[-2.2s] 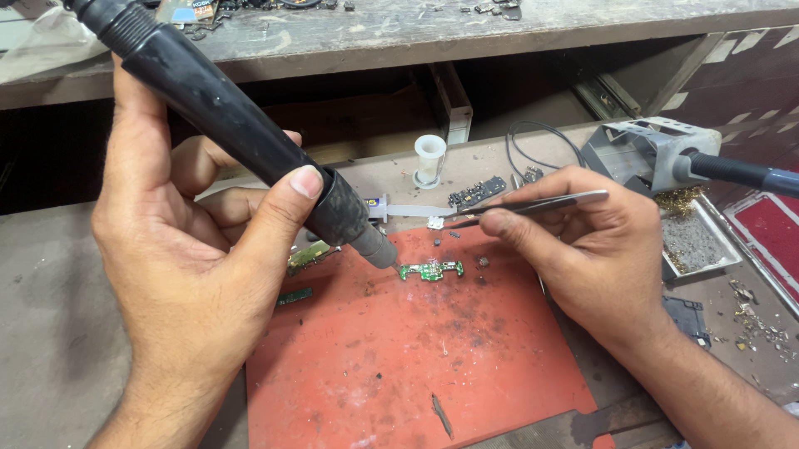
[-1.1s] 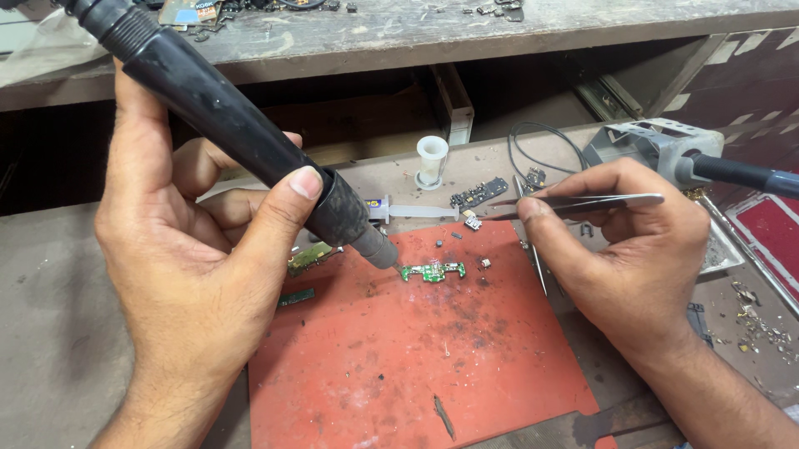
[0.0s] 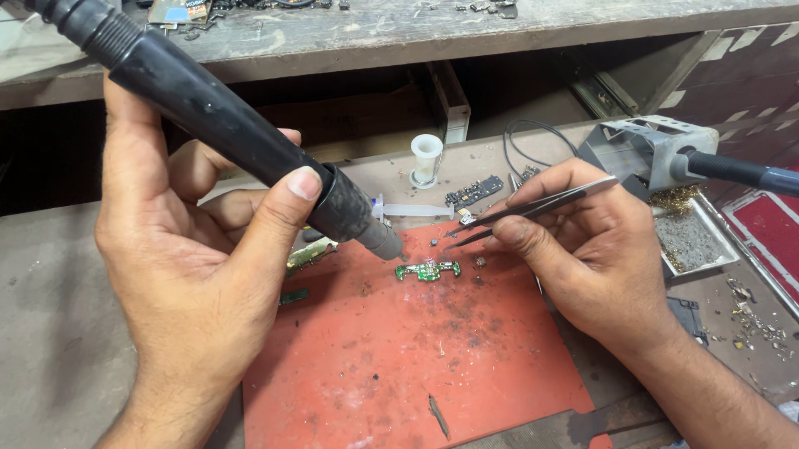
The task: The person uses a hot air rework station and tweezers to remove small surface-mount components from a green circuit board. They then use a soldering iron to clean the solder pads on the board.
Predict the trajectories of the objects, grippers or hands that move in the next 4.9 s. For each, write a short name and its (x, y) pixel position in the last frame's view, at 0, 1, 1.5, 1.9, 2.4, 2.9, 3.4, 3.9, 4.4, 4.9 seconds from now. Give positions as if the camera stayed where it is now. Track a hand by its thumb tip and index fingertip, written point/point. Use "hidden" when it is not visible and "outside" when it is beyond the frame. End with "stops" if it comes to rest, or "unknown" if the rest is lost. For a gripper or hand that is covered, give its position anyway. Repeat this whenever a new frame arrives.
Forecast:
metal tweezers: (534, 208) (519, 244) (537, 217) (521, 220) (532, 221) (541, 277) (534, 258) (533, 218) (524, 211) (521, 234)
small green circuit board: (427, 271) (426, 268) (433, 247) (431, 272) (427, 285) (428, 285) (427, 274) (430, 266) (424, 276) (424, 276)
left hand: (306, 174)/(128, 43) (299, 174)/(132, 47) (299, 172)/(131, 43) (299, 175)/(131, 43) (300, 173)/(132, 39) (299, 173)/(139, 41) (303, 173)/(141, 36) (306, 177)/(147, 43) stops
right hand: (509, 224)/(517, 205) (486, 254)/(501, 243) (509, 230)/(520, 216) (500, 231)/(508, 226) (505, 238)/(513, 222) (496, 292)/(515, 282) (496, 267)/(511, 259) (505, 230)/(515, 222) (500, 226)/(508, 214) (495, 255)/(501, 244)

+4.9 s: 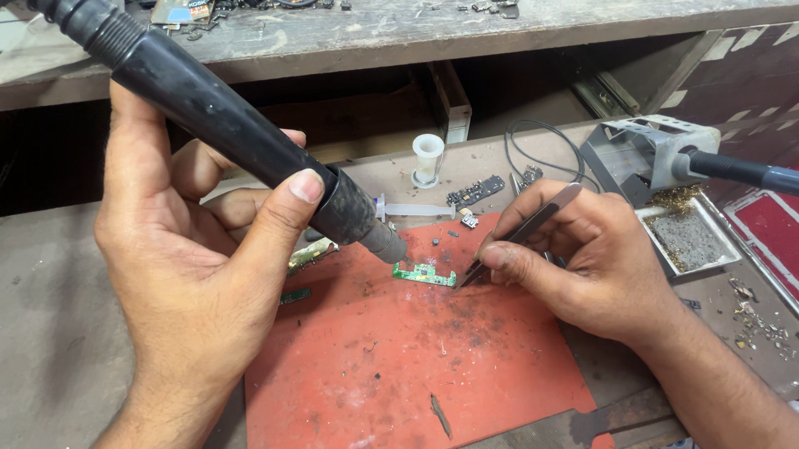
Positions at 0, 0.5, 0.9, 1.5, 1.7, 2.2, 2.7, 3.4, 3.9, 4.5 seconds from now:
black hot air gun: (245, 135) (243, 136) (267, 144) (271, 144) (277, 145) (280, 147) (273, 144) (278, 147) (276, 146) (266, 145)
metal tweezers: (521, 233) (529, 223) (509, 218) (507, 227) (508, 226) stops
left hand: (308, 178)/(144, 45) (307, 181)/(144, 46) (328, 188)/(173, 48) (331, 192)/(177, 48) (334, 194)/(182, 52) (339, 194)/(188, 54) (334, 196)/(180, 51) (338, 197)/(186, 53) (334, 195)/(184, 56) (328, 192)/(173, 59)
right hand: (495, 254)/(501, 242) (498, 239)/(506, 227) (488, 239)/(482, 222) (488, 247)/(485, 231) stops

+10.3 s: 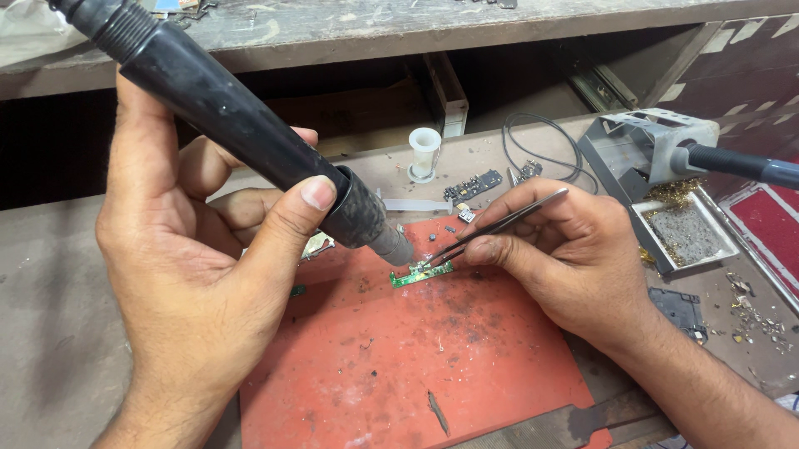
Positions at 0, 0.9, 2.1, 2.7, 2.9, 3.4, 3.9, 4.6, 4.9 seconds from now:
metal tweezers: (497, 226) (521, 205) (532, 204) (530, 207) (529, 208) (530, 206) (510, 222) (511, 231) (514, 233)
right hand: (482, 244)/(482, 227) (506, 217)/(507, 205) (510, 218)/(521, 194) (508, 222)/(517, 197) (507, 223)/(517, 198) (509, 223)/(518, 198) (490, 240)/(495, 219) (487, 245)/(496, 228) (484, 246)/(497, 235)

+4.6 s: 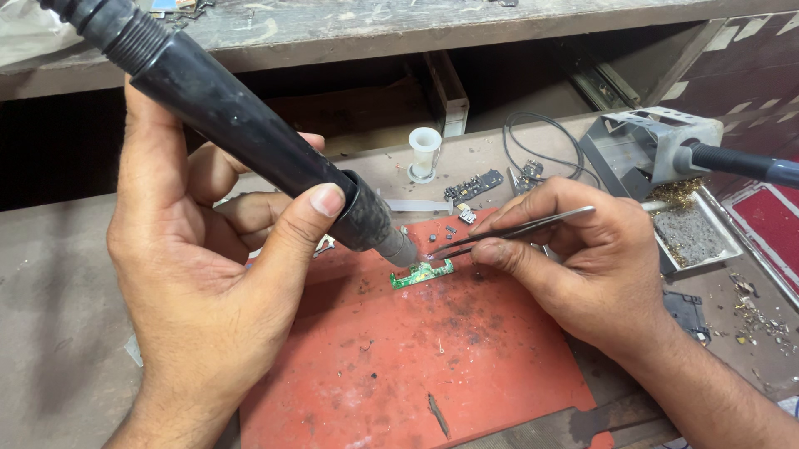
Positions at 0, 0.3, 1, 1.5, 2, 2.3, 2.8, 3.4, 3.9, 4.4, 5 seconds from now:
black hot air gun: (258, 140) (255, 138) (256, 137) (258, 137) (258, 137) (259, 138) (259, 139) (258, 135) (265, 130) (257, 150) (290, 157)
metal tweezers: (512, 232) (515, 234) (513, 244) (510, 245) (513, 240) (512, 243) (514, 237) (579, 208) (557, 245) (546, 240) (546, 240)
blue soldering iron: (747, 165) (747, 165) (747, 165) (747, 165) (747, 165) (747, 165) (747, 165) (747, 165) (747, 165) (747, 165) outside
left hand: (325, 190)/(156, 46) (324, 188)/(155, 43) (323, 189)/(148, 42) (326, 187)/(157, 40) (325, 188)/(156, 42) (325, 190)/(157, 44) (325, 188)/(159, 41) (328, 186)/(153, 38) (330, 184)/(169, 34) (296, 180)/(279, 136) (327, 175)/(298, 132)
right hand: (488, 246)/(497, 228) (485, 248)/(498, 236) (479, 255)/(495, 246) (476, 257)/(491, 246) (480, 249)/(494, 244) (479, 255)/(494, 248) (482, 250)/(499, 242) (546, 223)/(562, 208) (558, 255)/(582, 236) (700, 197)/(737, 213) (767, 131)/(772, 114)

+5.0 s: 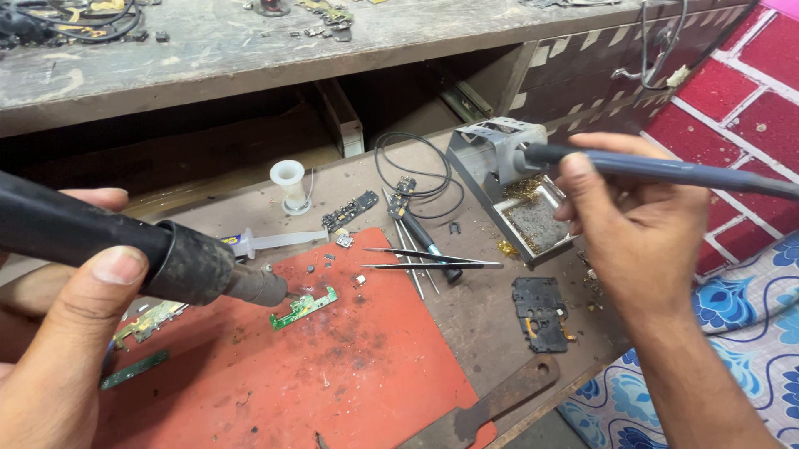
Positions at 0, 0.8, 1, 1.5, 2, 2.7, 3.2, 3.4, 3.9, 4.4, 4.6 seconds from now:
black hot air gun: (94, 237) (107, 252) (108, 250) (104, 245) (102, 249) (106, 249) (108, 245) (112, 250) (117, 243) (89, 245) (91, 246)
blue soldering iron: (630, 165) (683, 219) (646, 226) (642, 230) (636, 234) (626, 236) (633, 232) (631, 233) (634, 228) (640, 236) (639, 237)
left hand: (143, 251)/(108, 206) (149, 258)/(119, 216) (145, 264)/(110, 225) (139, 262)/(109, 231) (145, 260)/(111, 220) (144, 259)/(118, 222) (125, 254)/(103, 226) (135, 261)/(108, 229) (146, 267)/(121, 222) (118, 255)/(87, 222) (119, 258)/(90, 228)
right hand: (570, 154)/(575, 139) (605, 201)/(595, 196) (570, 208)/(570, 191) (566, 207)/(567, 192) (565, 205)/(566, 196) (556, 211)/(562, 195) (565, 203)/(566, 191) (562, 204)/(564, 191) (560, 198)/(565, 186) (565, 205)/(568, 194) (564, 205)/(568, 193)

